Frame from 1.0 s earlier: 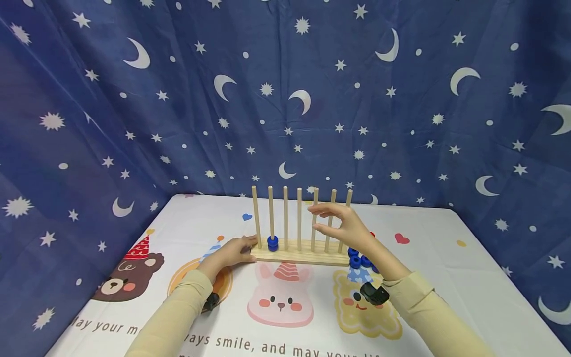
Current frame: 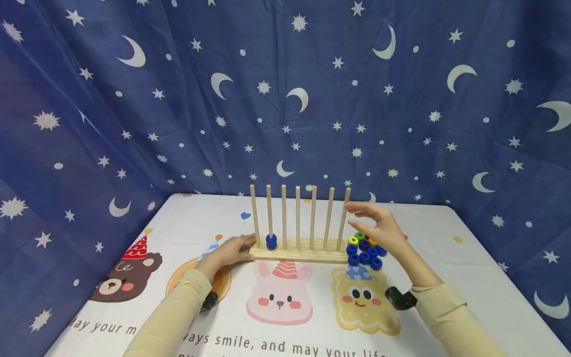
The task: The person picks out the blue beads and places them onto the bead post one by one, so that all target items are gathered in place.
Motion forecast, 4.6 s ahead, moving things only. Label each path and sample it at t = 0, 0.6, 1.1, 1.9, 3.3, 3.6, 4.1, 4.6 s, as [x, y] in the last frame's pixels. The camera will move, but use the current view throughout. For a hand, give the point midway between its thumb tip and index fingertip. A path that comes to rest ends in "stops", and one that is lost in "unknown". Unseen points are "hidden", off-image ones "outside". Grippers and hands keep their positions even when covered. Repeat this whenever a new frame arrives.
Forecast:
right hand: [347, 214] [372, 220] [379, 233] [380, 246] [381, 253] [381, 252] [385, 248] [384, 244]

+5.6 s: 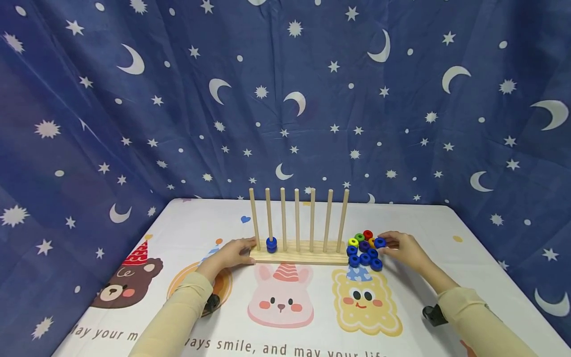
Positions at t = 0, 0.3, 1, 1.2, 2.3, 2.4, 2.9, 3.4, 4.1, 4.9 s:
blue ring bead: [380, 243] [375, 242] [364, 243] [359, 243] [339, 243] [338, 242] [319, 234] [298, 217] [281, 189] [268, 181]
right hand: [377, 243] [372, 243] [361, 245] [356, 245] [337, 244] [336, 243] [318, 234] [297, 218] [279, 190] [265, 182]

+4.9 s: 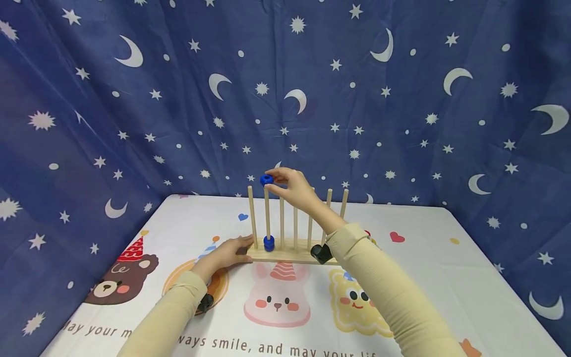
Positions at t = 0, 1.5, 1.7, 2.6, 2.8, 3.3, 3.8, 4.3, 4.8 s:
blue ring bead: [267, 179] [269, 235] stops
right hand: [265, 181] [263, 186] [265, 185] [278, 190] [281, 194] [298, 207] [319, 213] [343, 225] [359, 237]

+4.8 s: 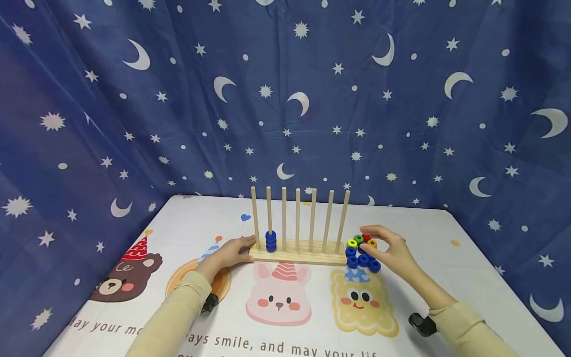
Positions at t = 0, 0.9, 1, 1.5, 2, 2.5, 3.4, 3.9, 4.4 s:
right hand: [360, 237] [375, 257] [376, 259] [375, 266] stops

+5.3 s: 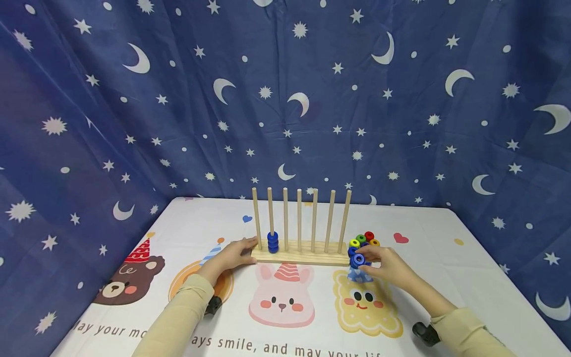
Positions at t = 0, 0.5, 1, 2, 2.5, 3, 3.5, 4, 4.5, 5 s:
blue ring bead: [359, 259] [348, 253] [336, 246] [311, 240] [301, 230] [293, 219] [283, 201] [277, 187] [272, 184] [269, 183]
right hand: [357, 261] [346, 254] [335, 247] [309, 240] [300, 231] [292, 219] [282, 202] [276, 188] [271, 185] [268, 184]

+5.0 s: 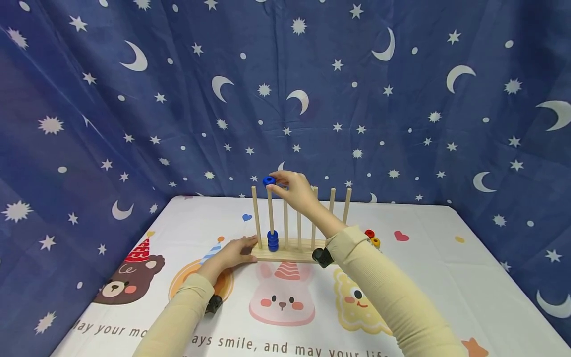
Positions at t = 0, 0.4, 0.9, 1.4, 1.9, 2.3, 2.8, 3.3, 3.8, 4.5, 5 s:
blue ring bead: [269, 181] [269, 185] [272, 229] stops
right hand: [267, 182] [266, 184] [266, 185] [266, 186] [270, 184] [275, 186] [291, 188] [306, 194] [326, 202] [348, 218] [365, 230]

